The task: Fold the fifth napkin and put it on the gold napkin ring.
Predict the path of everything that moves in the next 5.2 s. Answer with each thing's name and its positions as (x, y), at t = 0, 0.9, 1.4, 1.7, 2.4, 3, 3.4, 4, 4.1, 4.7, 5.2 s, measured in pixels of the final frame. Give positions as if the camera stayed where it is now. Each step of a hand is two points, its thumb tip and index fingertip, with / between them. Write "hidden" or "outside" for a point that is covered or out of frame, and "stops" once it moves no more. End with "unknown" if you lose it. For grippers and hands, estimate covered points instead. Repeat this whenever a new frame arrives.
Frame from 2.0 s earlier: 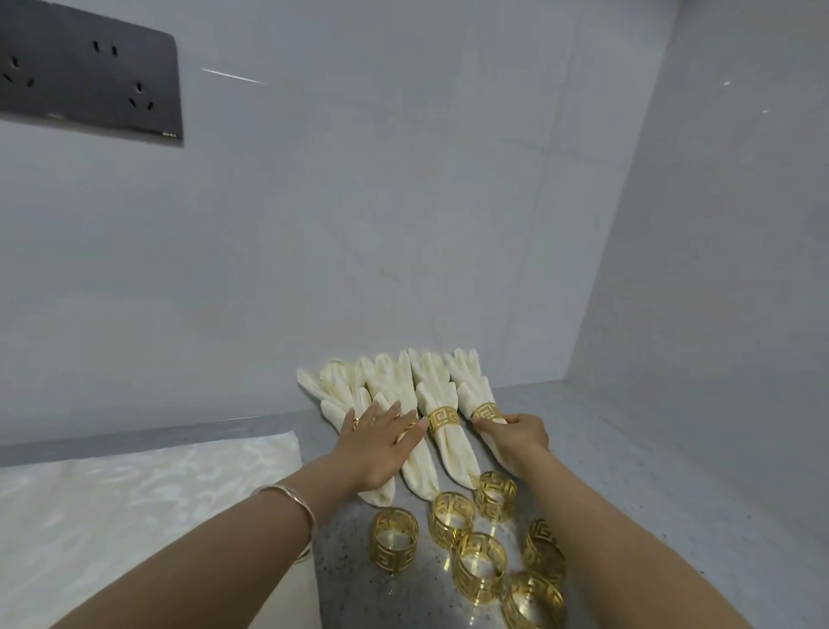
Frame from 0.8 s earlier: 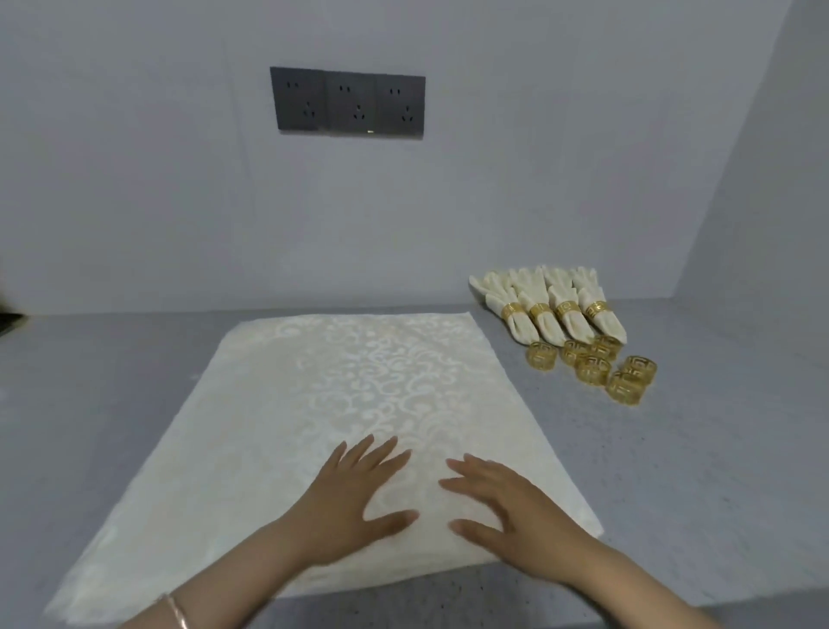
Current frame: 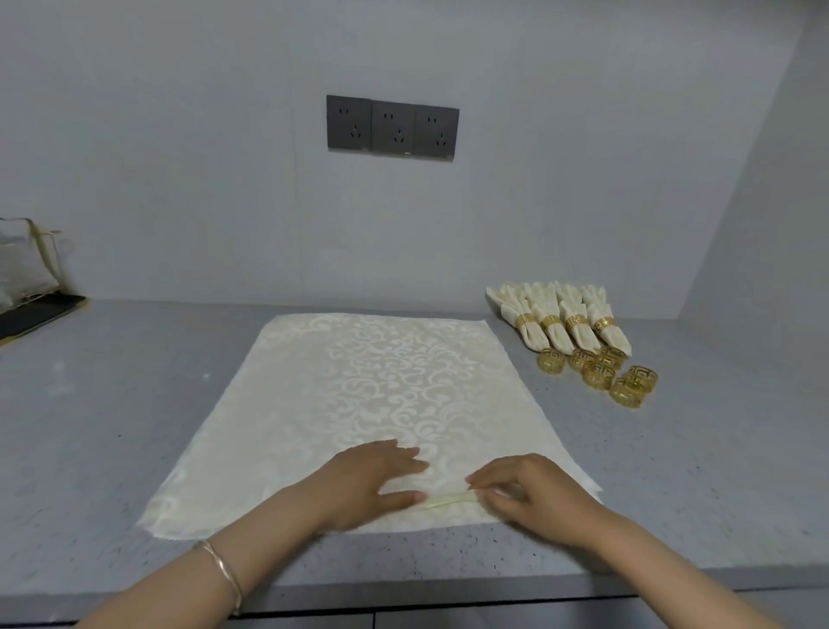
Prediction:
cream patterned napkin: (376, 402) (398, 444) (402, 442) (408, 422) (405, 419) (404, 414) (397, 412) (393, 405) (390, 404) (380, 426) (403, 434)
left hand: (425, 496)/(433, 460) (326, 457)/(307, 472) (318, 372)/(287, 356) (327, 349)/(317, 341) (376, 361)/(369, 359) (375, 395)/(363, 373) (317, 400)/(305, 373) (326, 431)/(346, 397) (319, 423)/(342, 394) (312, 398)/(308, 384) (313, 405)/(293, 375)
right hand: (474, 490)/(462, 482) (530, 454)/(545, 478) (507, 383)/(534, 385) (490, 365)/(500, 365) (452, 357)/(455, 337) (439, 399)/(443, 377) (515, 410)/(531, 392) (454, 442)/(436, 408) (456, 432)/(437, 406) (405, 399)/(402, 391) (325, 370)/(345, 357)

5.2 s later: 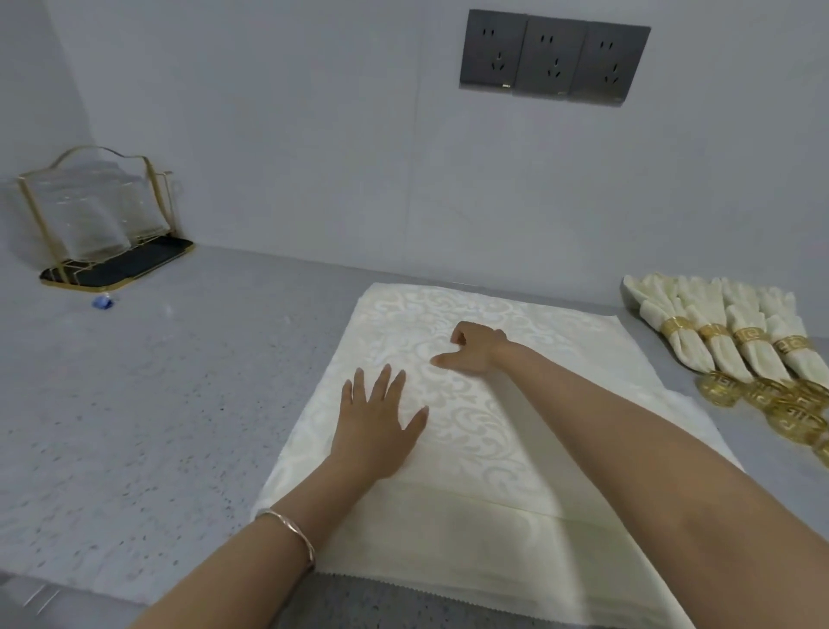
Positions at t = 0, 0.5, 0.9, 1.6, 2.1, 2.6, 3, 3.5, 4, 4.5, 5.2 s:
cream patterned napkin: (492, 428) (504, 434) (560, 447) (575, 437) (569, 445) (558, 443) (562, 445) (572, 451) (555, 449) stops
left hand: (421, 403)/(399, 362) (377, 356)/(372, 331) (450, 461)/(446, 405) (469, 407)/(462, 374) (470, 409)/(459, 372) (492, 411)/(482, 366) (546, 451)/(524, 399) (539, 445)/(521, 397) (539, 436)/(529, 396) (547, 439)/(550, 408) (549, 448)/(546, 408)
right hand: (431, 358)/(451, 343) (439, 362)/(441, 364) (521, 476)/(502, 464) (518, 448)/(516, 484) (492, 401)/(483, 373) (578, 376)/(573, 355) (592, 392)/(607, 374) (689, 392)/(698, 390) (591, 483)/(560, 462) (573, 501)/(540, 477) (608, 450)/(597, 414)

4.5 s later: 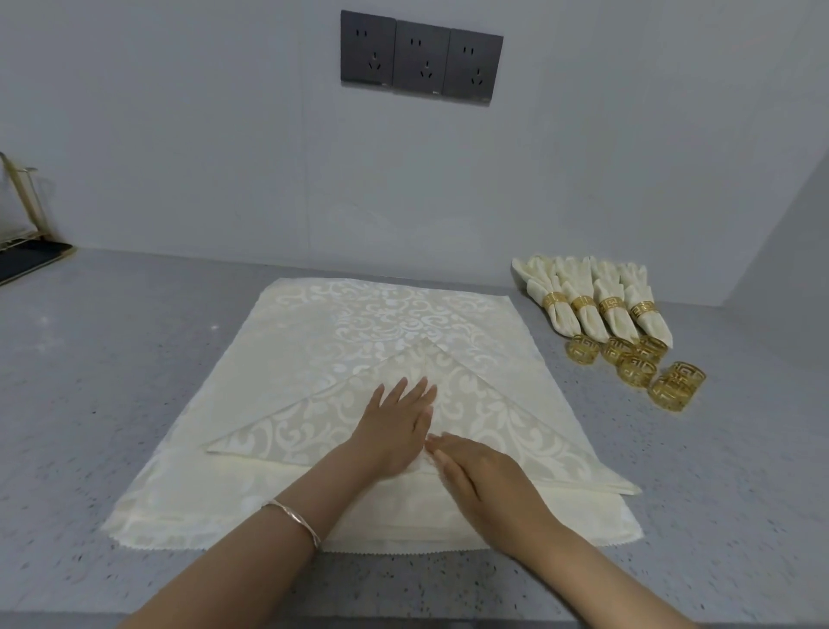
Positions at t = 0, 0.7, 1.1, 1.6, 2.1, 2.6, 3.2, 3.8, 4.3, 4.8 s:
cream patterned napkin: (434, 415) (439, 414) (438, 416) (431, 417) (410, 409) (400, 395) (407, 398) (411, 398) (402, 396) (409, 423)
left hand: (427, 406)/(434, 379) (430, 414)/(431, 379) (437, 413)/(433, 381) (444, 448)/(437, 447) (461, 463)/(439, 452) (441, 429)/(425, 448) (436, 439)/(444, 392) (435, 438)/(439, 397) (418, 393)/(435, 384) (321, 415)/(366, 419)
right hand: (435, 453)/(415, 438) (481, 410)/(475, 380) (569, 457)/(567, 416) (517, 480)/(488, 445) (536, 364)/(534, 356) (442, 355)/(447, 349) (464, 401)/(448, 370) (492, 426)/(485, 388) (402, 484)/(391, 462) (474, 469)/(467, 463)

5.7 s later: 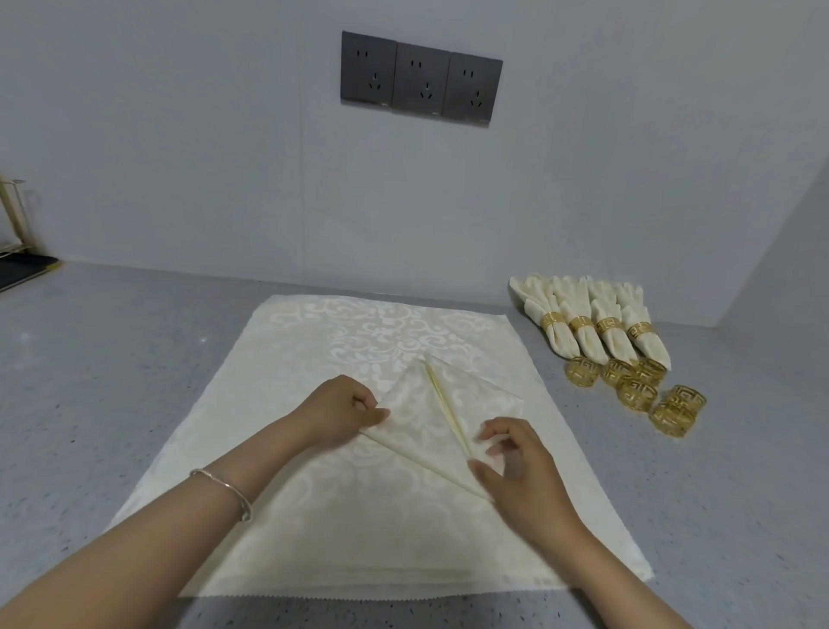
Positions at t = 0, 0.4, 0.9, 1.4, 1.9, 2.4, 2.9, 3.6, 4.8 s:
cream patterned napkin: (440, 421) (452, 420) (456, 442) (447, 441) (458, 441) (453, 429) (451, 432) (469, 454) (492, 464)
left hand: (386, 409)/(367, 424) (395, 392)/(382, 404) (424, 387)/(414, 361) (437, 448)/(420, 401) (440, 449)/(453, 410) (447, 454)/(458, 419) (437, 454)/(451, 417) (432, 431)/(412, 404) (478, 467)/(487, 411)
right hand: (470, 462)/(479, 440) (502, 397)/(503, 384) (495, 427)/(507, 404) (454, 431)/(444, 397) (480, 420)/(467, 386) (506, 456)/(503, 457) (483, 437)/(499, 441) (486, 415)/(488, 407) (517, 527)/(512, 490)

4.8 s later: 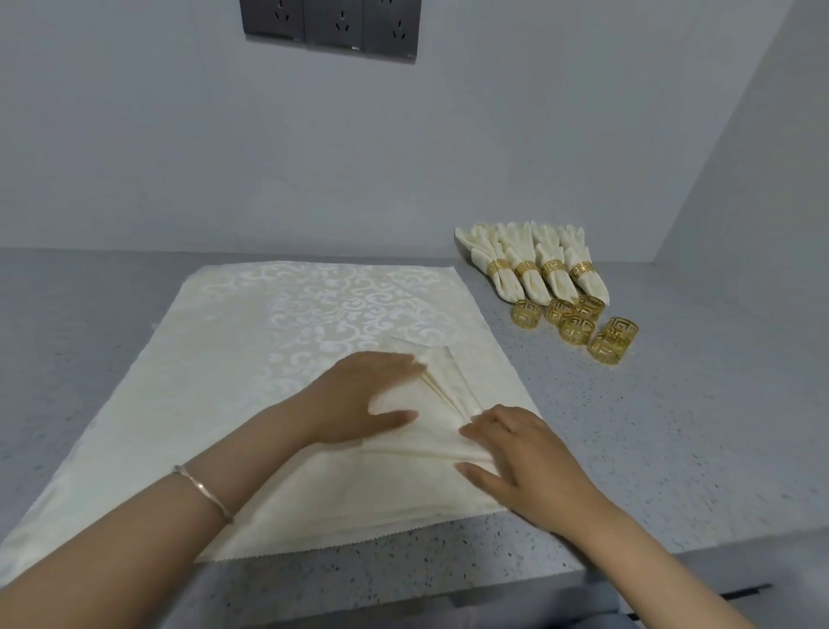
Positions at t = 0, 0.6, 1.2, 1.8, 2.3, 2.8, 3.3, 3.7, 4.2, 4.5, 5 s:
cream patterned napkin: (434, 409) (426, 396) (430, 386) (428, 387) (420, 359) (429, 399) (424, 405) (427, 392) (431, 392) (444, 395) (496, 375)
left hand: (420, 412)/(428, 359) (386, 421)/(388, 400) (400, 373)/(391, 375) (415, 381)/(434, 365) (398, 335)/(407, 299) (421, 462)/(432, 378) (428, 453)/(440, 387) (405, 385)/(371, 388) (413, 372)/(397, 351) (443, 416)/(450, 363) (488, 365)/(483, 361)
right hand: (458, 463)/(456, 431) (450, 451)/(467, 441) (452, 410)/(439, 381) (438, 444)/(437, 404) (459, 381)/(441, 378) (430, 402)/(425, 409) (447, 447)/(437, 425) (455, 409)/(460, 417) (451, 405)/(466, 395) (452, 386)/(474, 385) (575, 358)/(582, 358)

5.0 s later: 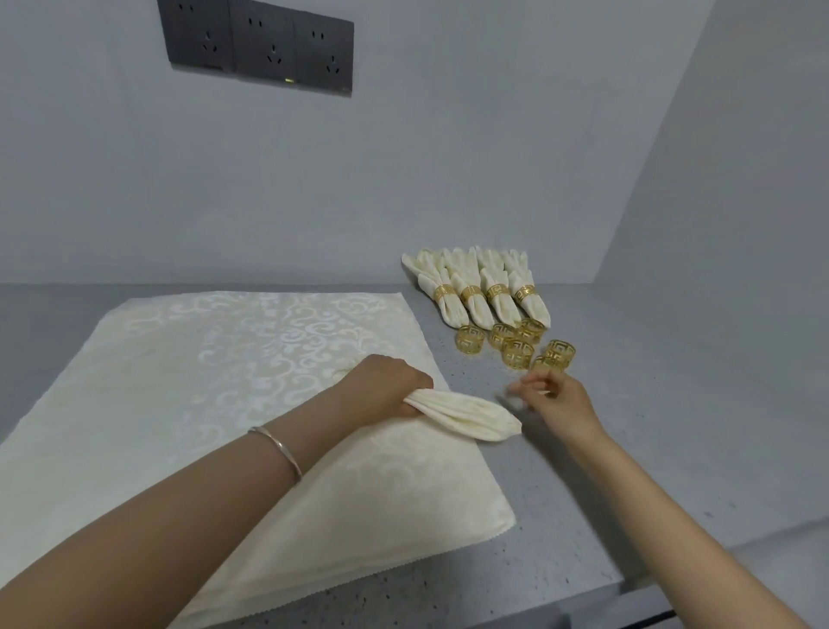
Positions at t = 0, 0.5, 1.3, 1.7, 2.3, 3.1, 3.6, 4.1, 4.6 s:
cream patterned napkin: (434, 406) (445, 377) (379, 406) (390, 406) (345, 401) (433, 331) (581, 264) (548, 286) (556, 271)
gold napkin ring: (545, 367) (551, 368) (398, 408) (381, 402) (375, 410) (443, 361) (588, 278) (551, 289) (555, 272)
left hand: (426, 396)/(422, 392) (437, 375)/(430, 365) (380, 425)/(390, 379) (389, 423)/(388, 389) (305, 328)/(274, 329) (432, 307)/(425, 303) (491, 279)/(477, 270) (483, 290)/(475, 280) (444, 322)/(436, 308)
right hand: (512, 384)/(520, 384) (530, 368)/(549, 353) (427, 402)/(428, 397) (436, 410)/(436, 406) (357, 430)/(363, 403) (413, 368)/(446, 350) (573, 279)/(592, 280) (539, 288)/(555, 295) (494, 291)/(497, 275)

